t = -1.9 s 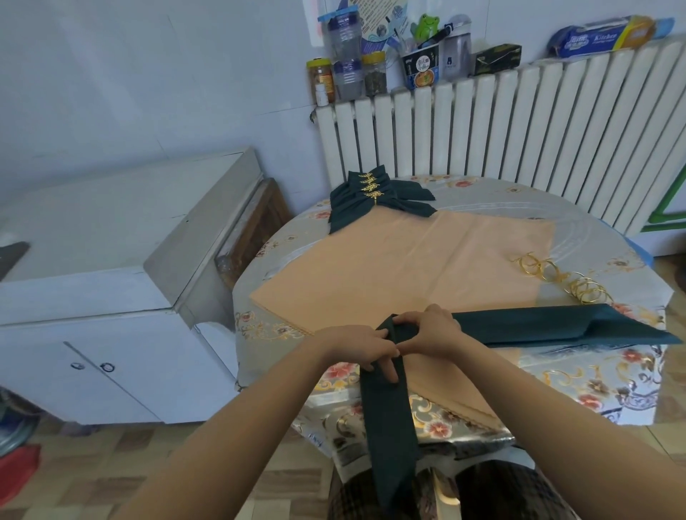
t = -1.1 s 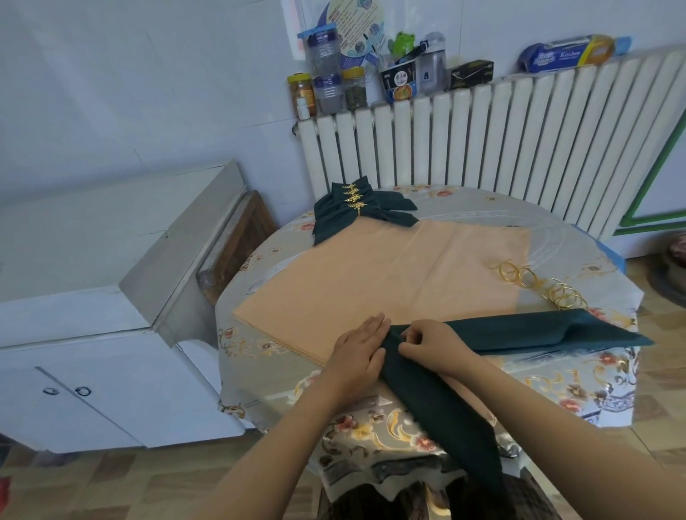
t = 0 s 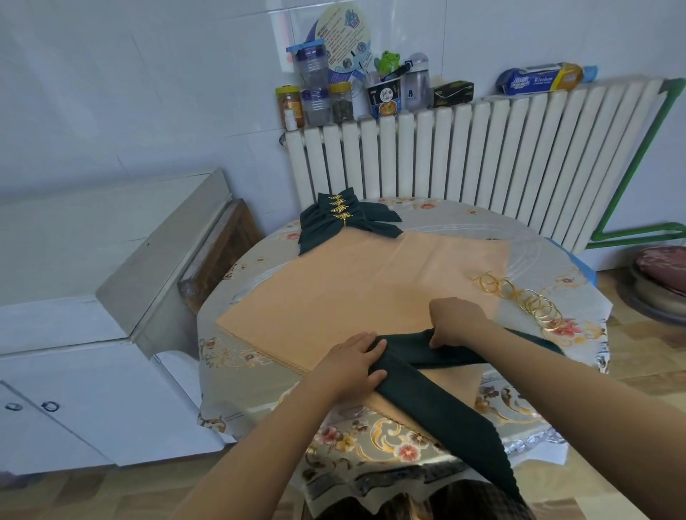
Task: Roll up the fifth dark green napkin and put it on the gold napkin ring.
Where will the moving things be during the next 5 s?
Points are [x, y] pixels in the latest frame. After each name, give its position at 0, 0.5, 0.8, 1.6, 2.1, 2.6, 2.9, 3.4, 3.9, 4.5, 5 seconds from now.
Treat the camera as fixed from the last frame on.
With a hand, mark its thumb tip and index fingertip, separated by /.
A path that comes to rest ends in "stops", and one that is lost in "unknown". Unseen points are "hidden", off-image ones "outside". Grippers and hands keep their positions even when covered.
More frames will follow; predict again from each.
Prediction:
dark green napkin: [424, 351] [407, 371] [409, 379] [398, 369] [391, 366] [393, 356] [397, 352] [405, 351] [402, 348] [406, 345] [427, 309]
left hand: [385, 366]/[384, 333] [388, 349]/[382, 343] [407, 337]/[385, 374] [383, 351]/[370, 361] [375, 352]/[377, 347] [392, 371]/[397, 336] [385, 351]/[391, 320] [398, 348]/[401, 319] [397, 346]/[402, 334] [399, 337]/[403, 327] [409, 311]/[410, 307]
right hand: [431, 340]/[440, 325] [412, 341]/[411, 351] [414, 346]/[403, 345] [405, 347]/[401, 340] [391, 386]/[396, 364] [408, 367]/[403, 359] [414, 349]/[398, 324] [413, 348]/[404, 346] [410, 353]/[402, 345] [413, 346]/[405, 339] [480, 285]/[487, 273]

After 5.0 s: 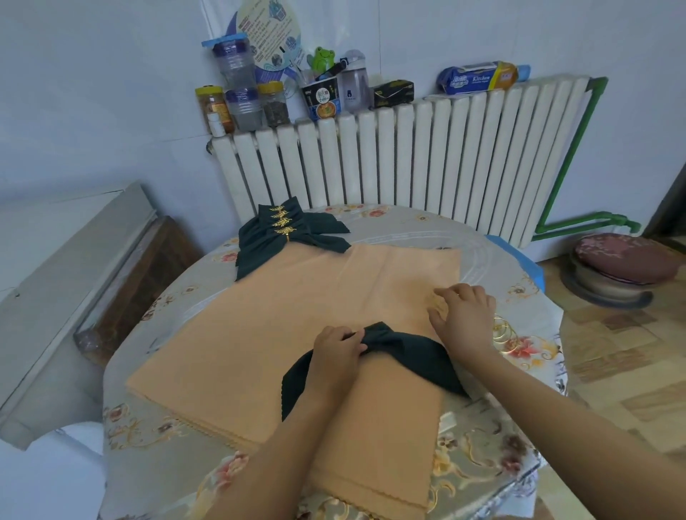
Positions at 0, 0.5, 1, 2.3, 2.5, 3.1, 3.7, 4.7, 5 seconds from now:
dark green napkin: [377, 340] [376, 337] [364, 345] [321, 354] [323, 356] [337, 362] [352, 405] [351, 419] [355, 418]
gold leaf napkin ring: [439, 305] [434, 299] [428, 298] [405, 361] [402, 364] [371, 374] [375, 405] [365, 415] [364, 414]
left hand: [358, 345]/[359, 339] [359, 348]/[360, 335] [343, 360]/[346, 346] [295, 367]/[297, 344] [294, 370]/[297, 349] [320, 375]/[322, 352] [331, 411]/[340, 391] [347, 435]/[363, 408] [383, 436]/[374, 374]
right hand: [432, 306]/[439, 292] [427, 293]/[440, 290] [409, 307]/[420, 285] [382, 370]/[387, 333] [379, 373]/[381, 333] [350, 385]/[362, 329] [358, 428]/[360, 385] [361, 435]/[359, 398] [367, 421]/[359, 389]

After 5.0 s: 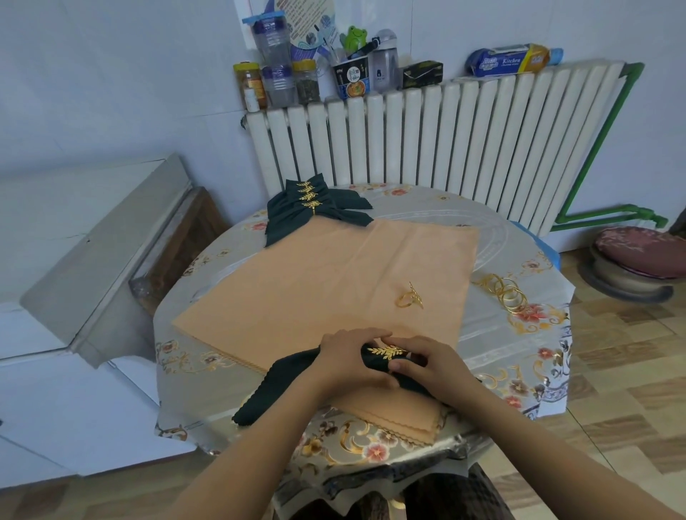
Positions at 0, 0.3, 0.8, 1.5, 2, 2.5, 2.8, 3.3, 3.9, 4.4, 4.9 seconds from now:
dark green napkin: [376, 359] [378, 361] [361, 361] [346, 364] [348, 368] [359, 367] [364, 370] [357, 371] [302, 229] [310, 207] [313, 207]
gold leaf napkin ring: [386, 352] [385, 354] [355, 354] [353, 353] [349, 356] [355, 359] [360, 360] [357, 362] [300, 223] [309, 203] [313, 203]
left hand: [400, 374]/[394, 325] [397, 365]/[404, 343] [354, 368]/[343, 323] [345, 378]/[338, 384] [342, 362]/[339, 364] [360, 359]/[355, 349] [359, 359]/[366, 334] [321, 352]/[318, 361] [293, 240]/[277, 227] [310, 228]/[293, 201] [305, 223]/[297, 201]
right hand: [387, 362]/[381, 336] [391, 365]/[398, 345] [386, 360]/[385, 329] [350, 357]/[351, 333] [357, 352]/[352, 336] [379, 358]/[381, 336] [381, 386]/[384, 387] [386, 338]/[396, 349] [324, 217]/[332, 211] [325, 230]/[333, 193] [333, 215]/[332, 188]

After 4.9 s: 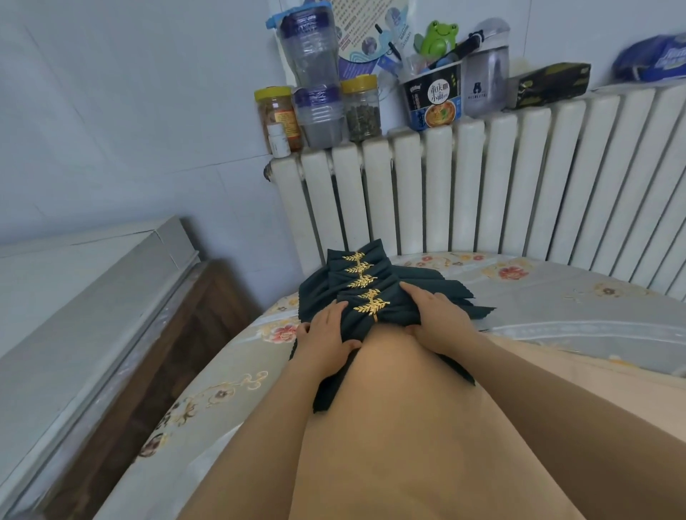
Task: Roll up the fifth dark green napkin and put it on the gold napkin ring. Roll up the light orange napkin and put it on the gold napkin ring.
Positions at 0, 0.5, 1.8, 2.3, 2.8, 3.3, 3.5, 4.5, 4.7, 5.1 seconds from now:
dark green napkin: [373, 313] [375, 320] [401, 420] [401, 420] [401, 420] [401, 420] [401, 420] [401, 420] [401, 420] [382, 356]
gold leaf napkin ring: [372, 307] [374, 313] [400, 408] [400, 408] [400, 408] [400, 408] [400, 408] [400, 408] [400, 408] [383, 351]
light orange napkin: [407, 466] [407, 466] [407, 466] [407, 466] [407, 466] [447, 496] [448, 503] outside [434, 488] [425, 486]
left hand: [358, 337]/[343, 295] [362, 345]/[344, 305] outside outside unknown
right hand: [406, 322]/[403, 275] [406, 346]/[409, 290] outside outside unknown

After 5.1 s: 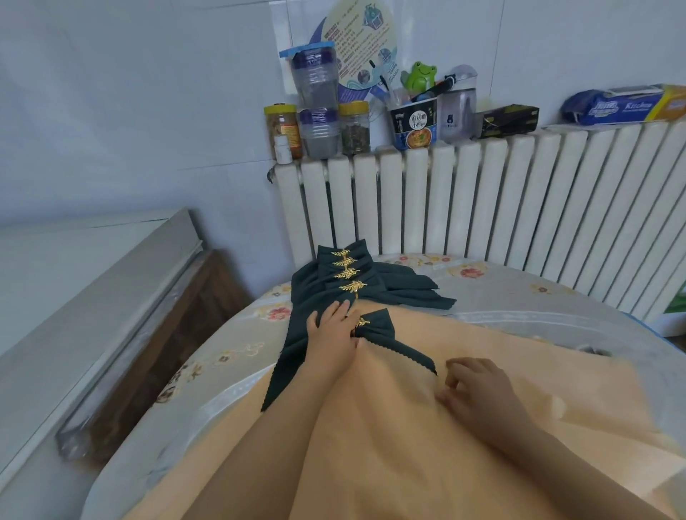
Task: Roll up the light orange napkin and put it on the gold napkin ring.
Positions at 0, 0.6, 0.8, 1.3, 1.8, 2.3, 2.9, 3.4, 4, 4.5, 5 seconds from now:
dark green napkin: [360, 326] [367, 297] [370, 298] [361, 302] stops
gold leaf napkin ring: [361, 322] [366, 293] [368, 293] [362, 297] stops
light orange napkin: [391, 450] [395, 407] [392, 412] [418, 451] [421, 446] [423, 480] outside outside outside outside outside
left hand: [352, 331]/[358, 303] [365, 298]/[365, 275] [371, 296]/[363, 272] [386, 450]/[382, 435] outside/[398, 495] outside outside outside outside [346, 511]/[329, 462] outside
right hand: [437, 392]/[449, 392] [440, 386]/[454, 387] [439, 389]/[456, 383] [504, 421]/[541, 389] [506, 386]/[522, 383] [558, 471]/[542, 412] outside outside outside outside outside

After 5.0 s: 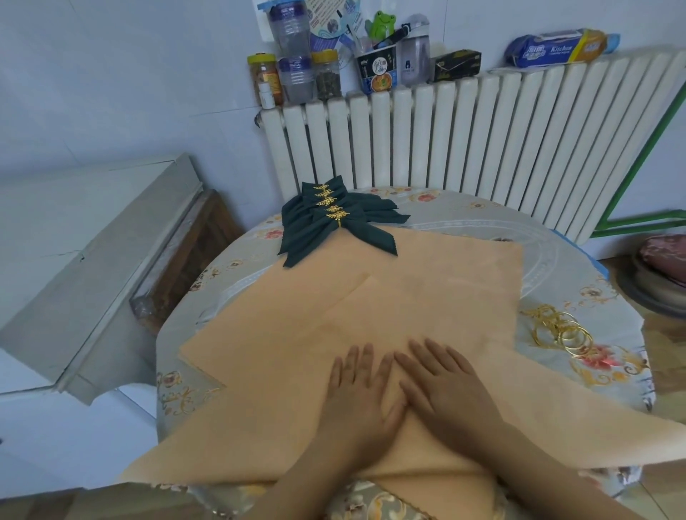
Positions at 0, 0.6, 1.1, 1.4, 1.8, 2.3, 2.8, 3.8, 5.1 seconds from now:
light orange napkin: [394, 391] [388, 386] [387, 384] [387, 383] [386, 383] [385, 388] [383, 388] [385, 390] [393, 411]
left hand: [399, 387]/[384, 374] [349, 300]/[339, 286] [358, 285]/[358, 285] [359, 282]/[358, 283] [359, 283]/[363, 281] [373, 304]/[366, 301] [370, 302]/[370, 303] [375, 326]/[372, 316] [371, 359]/[373, 354]
right hand: [406, 372]/[404, 370] [405, 297]/[408, 280] [389, 284]/[390, 290] [390, 281]/[390, 290] [392, 285]/[384, 282] [378, 300]/[383, 295] [377, 305]/[382, 303] [390, 317]/[394, 309] [416, 378]/[419, 370]

